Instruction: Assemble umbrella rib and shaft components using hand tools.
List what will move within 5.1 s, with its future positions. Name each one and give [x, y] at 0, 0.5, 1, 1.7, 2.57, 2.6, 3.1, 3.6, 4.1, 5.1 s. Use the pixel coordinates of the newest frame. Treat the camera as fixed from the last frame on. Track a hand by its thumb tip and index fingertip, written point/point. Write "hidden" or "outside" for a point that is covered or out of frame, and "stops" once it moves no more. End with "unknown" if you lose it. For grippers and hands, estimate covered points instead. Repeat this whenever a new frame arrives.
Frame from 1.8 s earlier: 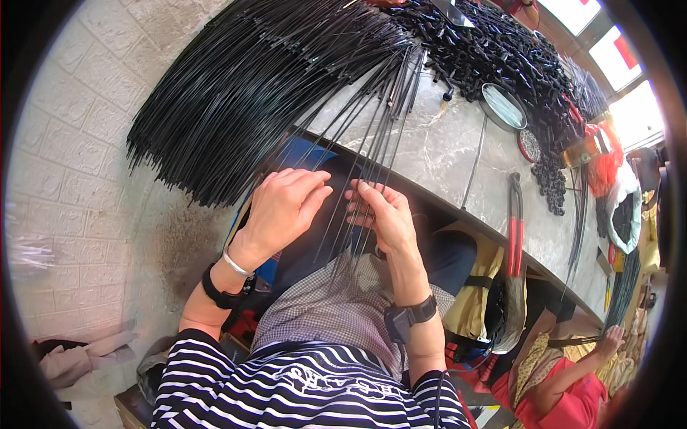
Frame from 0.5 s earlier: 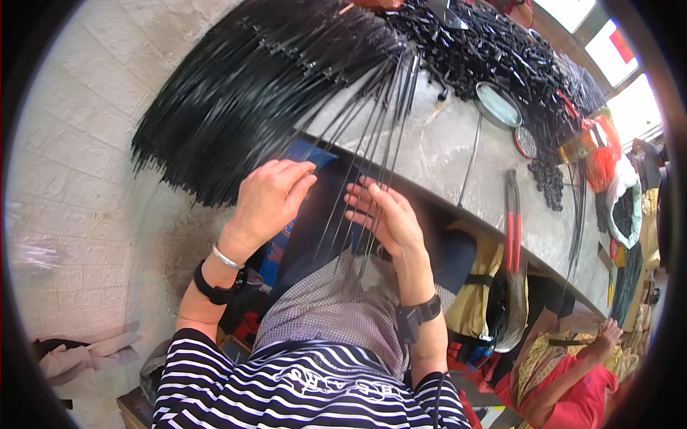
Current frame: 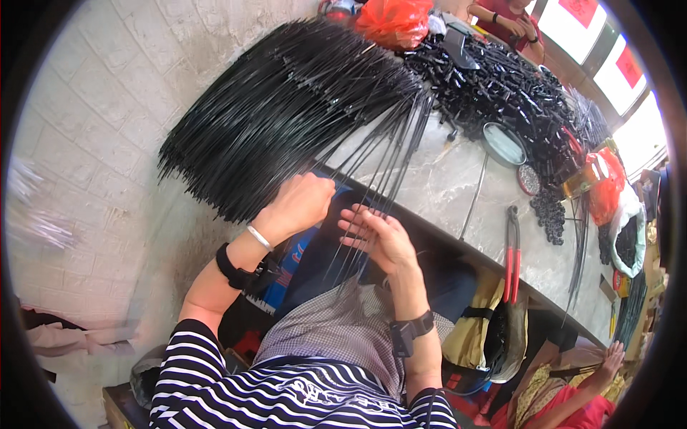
bundle of black umbrella ribs: [378, 180] [381, 179] [465, 154] [508, 146] [521, 235] [522, 238] [495, 195] [497, 204] [490, 219] [528, 262]
left hand: [330, 193]/[327, 192] [343, 159]/[335, 159] [372, 108]/[370, 80] [486, 142]/[468, 154] [407, 117]/[433, 154] [425, 127]/[444, 162] [497, 204]/[501, 201] [511, 225]/[501, 229] [501, 214]/[512, 149] [486, 293]/[485, 290]
right hand: [365, 211]/[355, 208] [358, 198]/[348, 197] [461, 174]/[444, 167] [493, 183]/[467, 187] [514, 233]/[491, 232] [517, 235]/[493, 234] [477, 245]/[459, 248] [481, 258]/[464, 258] [471, 296]/[455, 292] [497, 317]/[486, 307]

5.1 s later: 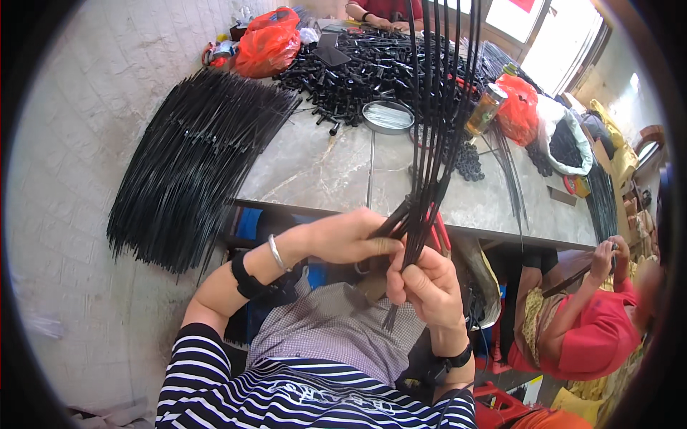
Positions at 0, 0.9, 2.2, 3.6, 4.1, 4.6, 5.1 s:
bundle of black umbrella ribs: [424, 204] [342, 202] [351, 203] [339, 203] stops
red-handled pliers: [439, 228] [439, 228] [439, 228] [439, 228] [431, 191] [432, 186] [433, 182]
left hand: [398, 248]/[401, 246] [348, 227]/[354, 218] [346, 235]/[366, 227] stops
right hand: [409, 265]/[395, 260] [338, 240]/[332, 240] [338, 175]/[358, 170] [380, 257]/[382, 227] [431, 203]/[435, 181] [391, 125]/[390, 125] [391, 122]/[390, 120]

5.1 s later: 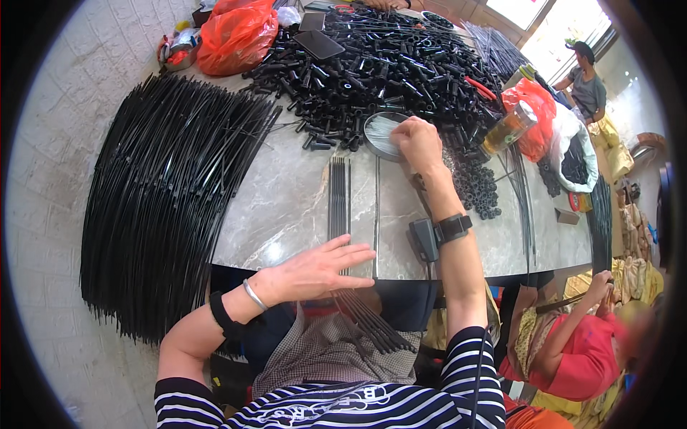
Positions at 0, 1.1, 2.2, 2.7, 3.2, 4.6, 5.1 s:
bundle of black umbrella ribs: [340, 249] [338, 250] [328, 251] hidden hidden [324, 252] [321, 250]
thin silver wire: hidden [355, 160] [350, 162] [353, 165] [351, 165] [344, 166] [337, 165]
left hand: [343, 287]/[372, 281] [337, 285]/[370, 283] [327, 289]/[356, 287] unknown
right hand: [396, 136]/[394, 132] [366, 165]/[362, 162] [361, 172]/[354, 170] [372, 169]/[363, 166] [369, 168]/[363, 165] [360, 170]/[357, 169] [355, 169]/[353, 165]

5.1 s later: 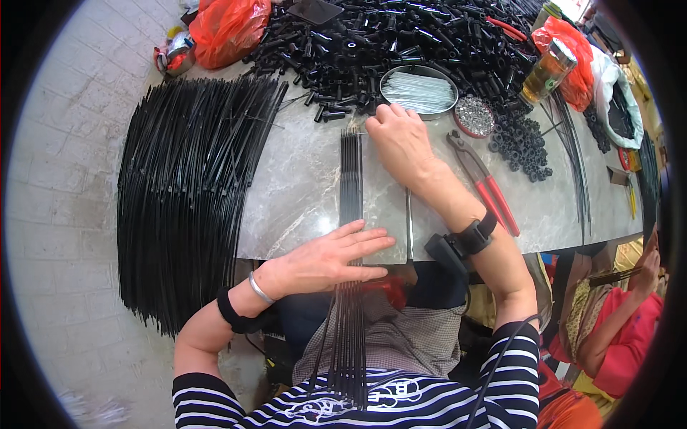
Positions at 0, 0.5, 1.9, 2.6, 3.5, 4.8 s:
thin silver wire: [362, 133] [360, 132] [347, 134] stops
right hand: [380, 135]/[377, 131] [382, 133]/[375, 130] [375, 132]/[367, 129] [426, 97]/[424, 95] [387, 126]/[385, 126] [370, 127]/[366, 126]

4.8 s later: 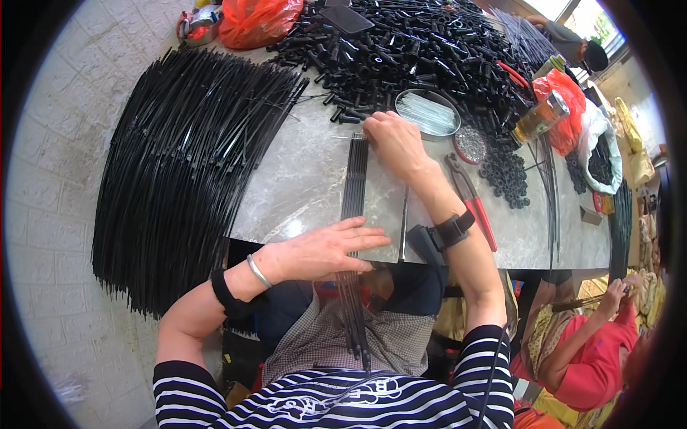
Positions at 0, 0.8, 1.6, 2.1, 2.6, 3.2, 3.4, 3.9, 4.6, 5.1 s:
bundle of black umbrella ribs: [351, 225] [353, 225] [354, 226] [356, 223] [351, 237] [353, 233] [353, 237] [356, 262] [356, 255] [356, 264]
left hand: [343, 274]/[368, 268] [343, 274]/[367, 269] [352, 271]/[383, 267] [358, 266]/[391, 245] [359, 262]/[368, 248] [355, 255]/[374, 242] [357, 263]/[386, 237] [357, 317]/[374, 300] [349, 324]/[384, 325] [373, 315]/[389, 304]
right hand: [376, 137]/[373, 136] [401, 147]/[391, 132] [384, 147]/[376, 132] [347, 290]/[344, 258] [353, 309]/[344, 292] [352, 310]/[340, 289] [347, 316]/[332, 300] [355, 321]/[342, 309] [421, 118]/[419, 115] [461, 139]/[454, 130]

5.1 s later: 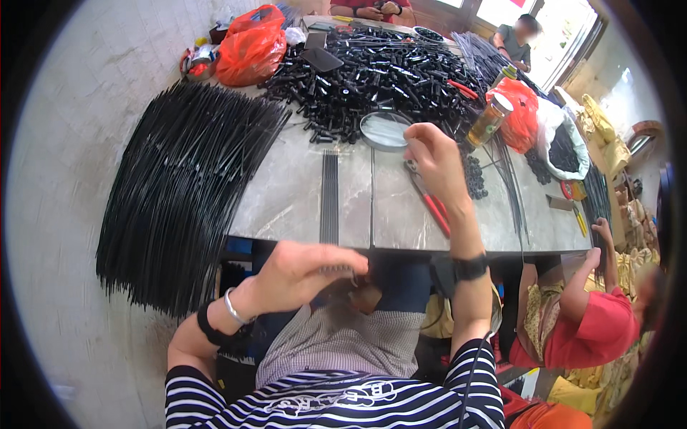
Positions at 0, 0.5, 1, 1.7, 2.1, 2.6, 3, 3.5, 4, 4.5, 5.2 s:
bundle of black umbrella ribs: [330, 231] [329, 235] [326, 234] [327, 239] [327, 236] [330, 220] [337, 217] [348, 287] [399, 292] [432, 324] [337, 332]
thin silver wire: [330, 154] [330, 154] [330, 154] [330, 154] [330, 154] [330, 154] [330, 154] [338, 191] [347, 202] hidden hidden
thin silver wire: [333, 151] [333, 151] [333, 151] [333, 151] [333, 151] [333, 151] [333, 151] [340, 190] hidden hidden hidden
thin silver wire: hidden [378, 264] [370, 265] [362, 269] [349, 266] [316, 274] [350, 255] hidden hidden hidden hidden
left hand: [347, 275]/[359, 263] [352, 261]/[363, 249] [347, 259]/[362, 252] [353, 268]/[369, 248] [350, 266]/[364, 246] [352, 271]/[367, 244] [338, 258]/[344, 252] [356, 297]/[360, 287] [346, 270]/[369, 270] [316, 248]/[346, 253] [334, 278]/[331, 225]
right hand: [412, 141]/[407, 135] [406, 274]/[393, 264] [402, 274]/[388, 264] [382, 271]/[375, 267] [369, 269]/[360, 262] [343, 280]/[316, 269] [404, 169]/[400, 138] [355, 278]/[331, 233] [359, 292]/[348, 250] [395, 355]/[373, 329] [321, 317]/[325, 301]

